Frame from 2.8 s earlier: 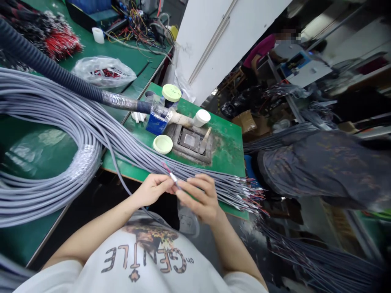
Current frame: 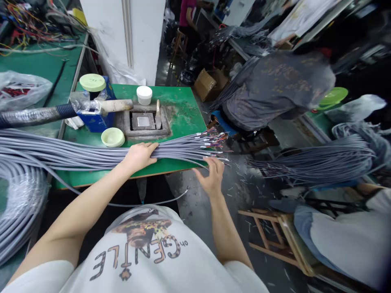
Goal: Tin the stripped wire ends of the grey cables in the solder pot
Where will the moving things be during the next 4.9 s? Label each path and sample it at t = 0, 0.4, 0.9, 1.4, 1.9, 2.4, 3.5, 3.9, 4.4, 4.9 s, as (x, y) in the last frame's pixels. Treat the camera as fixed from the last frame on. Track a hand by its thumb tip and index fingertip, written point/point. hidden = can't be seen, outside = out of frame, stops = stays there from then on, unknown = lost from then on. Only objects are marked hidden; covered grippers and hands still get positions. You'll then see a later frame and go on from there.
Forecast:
grey cable with stripped end: hidden hidden hidden hidden hidden (128, 172) (154, 181) (165, 189) (143, 214) (141, 214)
left hand: (154, 156)/(157, 144) (155, 146)/(154, 142) (158, 145)/(149, 145) (151, 160)/(150, 159) (154, 158)/(154, 157) (155, 176)/(154, 168) (154, 184)/(156, 180) (156, 192)/(159, 185) (138, 173)/(138, 176) (134, 170)/(131, 169)
right hand: (194, 167)/(201, 159) (202, 134)/(199, 131) (183, 146)/(181, 133) (181, 138)/(183, 132) (192, 134)/(190, 129) (181, 148)/(184, 144) (186, 197)/(178, 202) (205, 158)/(196, 157) (150, 194)/(147, 196) (143, 181)/(144, 188)

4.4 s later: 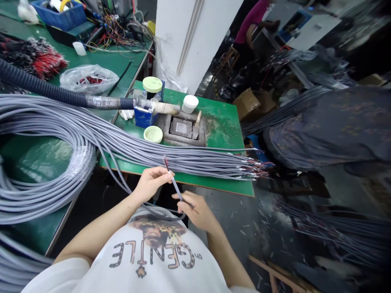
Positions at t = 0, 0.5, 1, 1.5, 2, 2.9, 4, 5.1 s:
grey cable with stripped end: (168, 218) (168, 218) (169, 214) (167, 207) (165, 195) (168, 193) (180, 191) (171, 190)
left hand: (175, 177)/(171, 180) (172, 173)/(167, 170) (170, 175)/(169, 175) (169, 172)/(167, 174) (160, 162)/(160, 157) stops
right hand: (178, 201)/(173, 201) (174, 186)/(173, 193) (174, 176)/(168, 174) (173, 172)/(175, 177) (165, 136)/(167, 141) (159, 132)/(160, 135) (189, 129)/(189, 130) (162, 129)/(163, 133)

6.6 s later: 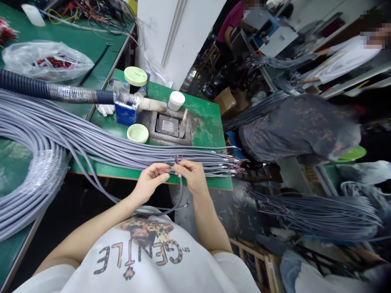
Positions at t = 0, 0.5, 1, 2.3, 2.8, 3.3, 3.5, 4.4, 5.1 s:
grey cable with stripped end: (165, 212) (168, 215) (164, 224) (159, 224) (159, 224) (160, 223) (159, 221) (162, 201) (155, 199)
left hand: (168, 175)/(167, 169) (174, 184)/(175, 184) (173, 190)/(175, 192) (165, 200)/(160, 199) (165, 204)/(163, 203) (162, 194)/(161, 194) (159, 186)/(158, 188) (147, 179)/(153, 172) (145, 175)/(149, 165)
right hand: (174, 166)/(176, 173) (175, 181)/(173, 168) (175, 187)/(171, 178) (173, 180)/(169, 178) (178, 162)/(180, 168) (158, 179)/(160, 183) (162, 175)/(160, 177) (154, 121)/(152, 121) (143, 123)/(141, 125)

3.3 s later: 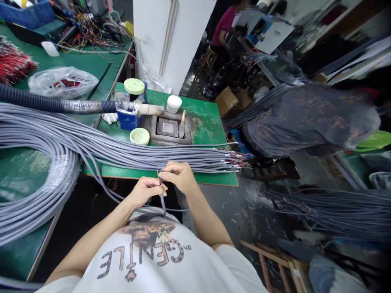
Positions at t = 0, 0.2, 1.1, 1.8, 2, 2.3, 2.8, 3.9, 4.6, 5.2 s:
grey cable with stripped end: (163, 215) (162, 213) (165, 196) (159, 195) (161, 195) (171, 185) (170, 180) (159, 209) (162, 206) (162, 206)
left hand: (164, 189)/(164, 190) (160, 180)/(160, 184) (149, 174)/(154, 167) (148, 172)/(151, 163) (147, 171)/(150, 163) (145, 169)/(149, 161) (146, 169)/(149, 162) (159, 171)/(163, 176) (163, 179)/(167, 181) (156, 171)/(160, 171)
right hand: (159, 174)/(161, 178) (163, 171)/(161, 172) (153, 123)/(152, 123) (144, 126)/(142, 128) (151, 120)/(149, 122) (178, 113)/(176, 115) (179, 117)/(177, 119) (171, 184)/(162, 180) (168, 187)/(165, 185) (167, 190)/(165, 189)

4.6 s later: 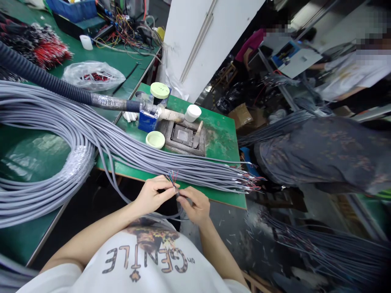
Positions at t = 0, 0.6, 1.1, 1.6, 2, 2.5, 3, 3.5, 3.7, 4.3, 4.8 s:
grey cable with stripped end: (171, 216) (171, 217) (173, 216) (173, 215) (176, 201) (172, 197) (168, 199) (179, 194) stops
left hand: (177, 189)/(180, 192) (172, 179)/(174, 180) (174, 182)/(171, 183) (177, 174)/(174, 177) (170, 167)/(170, 163) stops
right hand: (179, 197)/(176, 195) (178, 200)/(175, 199) (177, 199)/(176, 199) (180, 178)/(178, 179) (191, 141)/(194, 147) (168, 138)/(175, 141) (159, 138)/(161, 140) (188, 134)/(190, 137) (190, 136)/(192, 137) (190, 135)/(193, 138) (191, 136)/(195, 141)

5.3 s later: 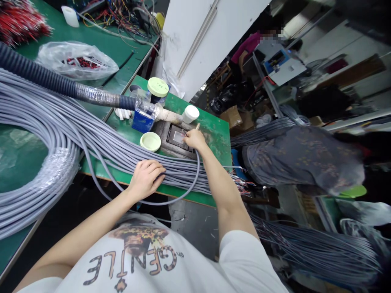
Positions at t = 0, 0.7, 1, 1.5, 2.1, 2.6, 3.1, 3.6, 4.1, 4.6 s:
grey cable with stripped end: (171, 201) (171, 201) (172, 200) (175, 219) (175, 225) (175, 226) (163, 208) (160, 205) (163, 203) (173, 198)
right hand: (184, 139)/(185, 140) (184, 139)/(185, 140) (185, 138)/(187, 141) (191, 163)/(193, 171) (188, 177)/(185, 179) (187, 178)/(185, 183) (162, 144)/(169, 150) (152, 141)/(157, 145) (157, 139)/(164, 143) (184, 137)/(188, 142)

